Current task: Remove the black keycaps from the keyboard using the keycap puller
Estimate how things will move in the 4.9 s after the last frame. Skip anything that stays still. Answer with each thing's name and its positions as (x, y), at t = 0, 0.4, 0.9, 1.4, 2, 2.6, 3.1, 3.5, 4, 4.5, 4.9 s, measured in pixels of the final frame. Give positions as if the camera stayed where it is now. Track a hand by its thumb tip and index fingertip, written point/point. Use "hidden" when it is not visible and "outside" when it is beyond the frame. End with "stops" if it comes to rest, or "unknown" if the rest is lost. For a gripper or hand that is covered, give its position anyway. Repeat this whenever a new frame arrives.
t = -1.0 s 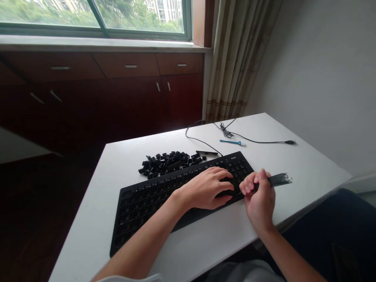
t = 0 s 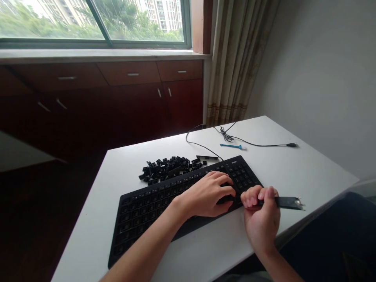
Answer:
black keycap puller: (272, 202) (275, 197) (273, 199) (270, 192) (261, 182) (263, 184) (265, 187) (257, 196) (279, 193) (268, 189) (264, 188)
left hand: (233, 203)/(235, 198) (233, 203)/(238, 199) (234, 204)/(236, 198) (233, 204)/(237, 198) (233, 204)/(237, 198) (231, 204)/(239, 185) (236, 210)/(241, 185) (241, 204)/(242, 182) (245, 203)/(241, 181) (243, 207)/(240, 179) (243, 206)/(241, 180)
right hand: (270, 185)/(262, 200) (275, 182)/(266, 196) (272, 183)/(263, 198) (270, 177)/(261, 194) (254, 167)/(254, 187) (254, 168)/(253, 189) (255, 171)/(252, 191) (245, 184)/(244, 196) (269, 173)/(265, 194) (263, 173)/(261, 192) (258, 174)/(255, 192)

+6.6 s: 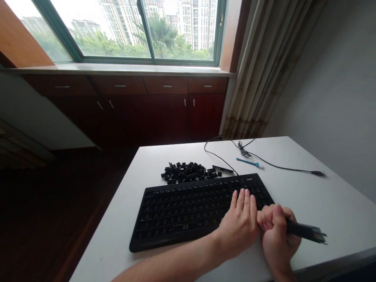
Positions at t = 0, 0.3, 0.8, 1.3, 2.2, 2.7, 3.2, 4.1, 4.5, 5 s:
black keycap puller: (290, 227) (292, 225) (280, 209) (249, 215) (241, 211) (240, 206) (240, 200) (270, 214) (288, 205) (278, 201)
left hand: (256, 219)/(256, 198) (254, 220)/(255, 199) (251, 228)/(252, 199) (251, 226)/(252, 197) (253, 223)/(249, 195) unknown
right hand: (274, 205)/(275, 224) (278, 202)/(278, 223) (272, 193)/(268, 212) (237, 209)/(237, 206) (234, 209)/(235, 205) unknown

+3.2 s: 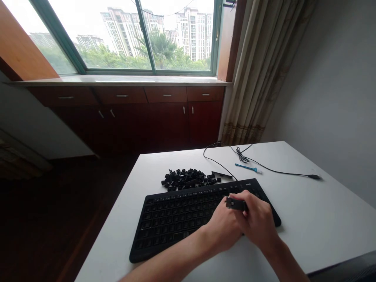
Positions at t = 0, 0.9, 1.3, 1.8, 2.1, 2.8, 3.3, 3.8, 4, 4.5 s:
black keycap puller: (239, 205) (269, 219) (285, 208) (276, 205) (273, 204) (260, 190) (255, 186) (251, 183) (247, 183) (278, 206)
right hand: (233, 203)/(233, 202) (257, 207)/(262, 216) (272, 200)/(275, 216) (267, 197)/(271, 212) (263, 193)/(268, 210) (250, 181)/(259, 197) (243, 179)/(252, 195) (238, 182)/(249, 195) (236, 181)/(246, 195) (265, 193)/(270, 212)

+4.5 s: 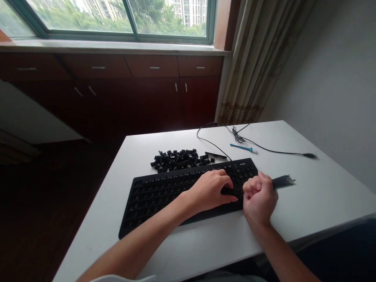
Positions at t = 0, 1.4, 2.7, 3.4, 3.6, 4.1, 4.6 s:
black keycap puller: (271, 185) (259, 172) (256, 175) (260, 177) stops
left hand: (236, 200)/(232, 189) (244, 196)/(241, 187) (241, 192)/(244, 188) (241, 192)/(244, 189) (241, 192)/(244, 189) (242, 192)/(245, 188) (243, 196)/(244, 188)
right hand: (259, 172)/(262, 191) (249, 165)/(245, 177) (286, 167)/(258, 163) (284, 167)/(258, 163) (281, 168)/(257, 164) (258, 177)/(254, 166) (255, 178)/(253, 173)

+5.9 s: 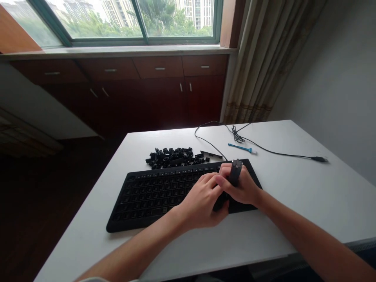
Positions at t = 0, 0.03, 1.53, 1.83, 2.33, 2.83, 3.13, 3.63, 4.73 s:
black keycap puller: (234, 175) (233, 176) hidden (241, 148) (248, 154) (244, 158) (244, 158) (243, 159) (241, 159)
black keycap: hidden hidden hidden hidden (187, 159) (170, 150) (180, 153) (182, 157) hidden
left hand: (226, 203)/(232, 188) (226, 203)/(232, 189) (231, 183)/(233, 174) (231, 188)/(226, 185) (193, 164)/(195, 163) (174, 153)/(179, 152) (183, 153)/(189, 154) (184, 157)/(189, 158) (223, 201)/(225, 195)

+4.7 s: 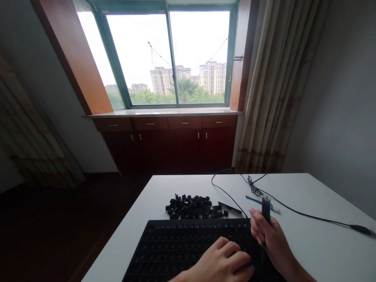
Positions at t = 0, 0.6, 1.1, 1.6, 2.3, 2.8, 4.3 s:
black keycap puller: (266, 217) (270, 222) (293, 257) (287, 259) (277, 268) outside outside
black keycap: hidden hidden hidden hidden (244, 268) (247, 273) (248, 258)
left hand: (252, 280)/(254, 269) outside/(250, 271) outside/(254, 277) outside/(255, 280) (248, 279)/(252, 273) outside/(254, 275) outside
right hand: (250, 209)/(261, 231) (254, 207)/(262, 232) (279, 237)/(290, 271) (270, 243)/outside (268, 251)/(263, 255) (281, 274)/(275, 278) outside/(265, 264)

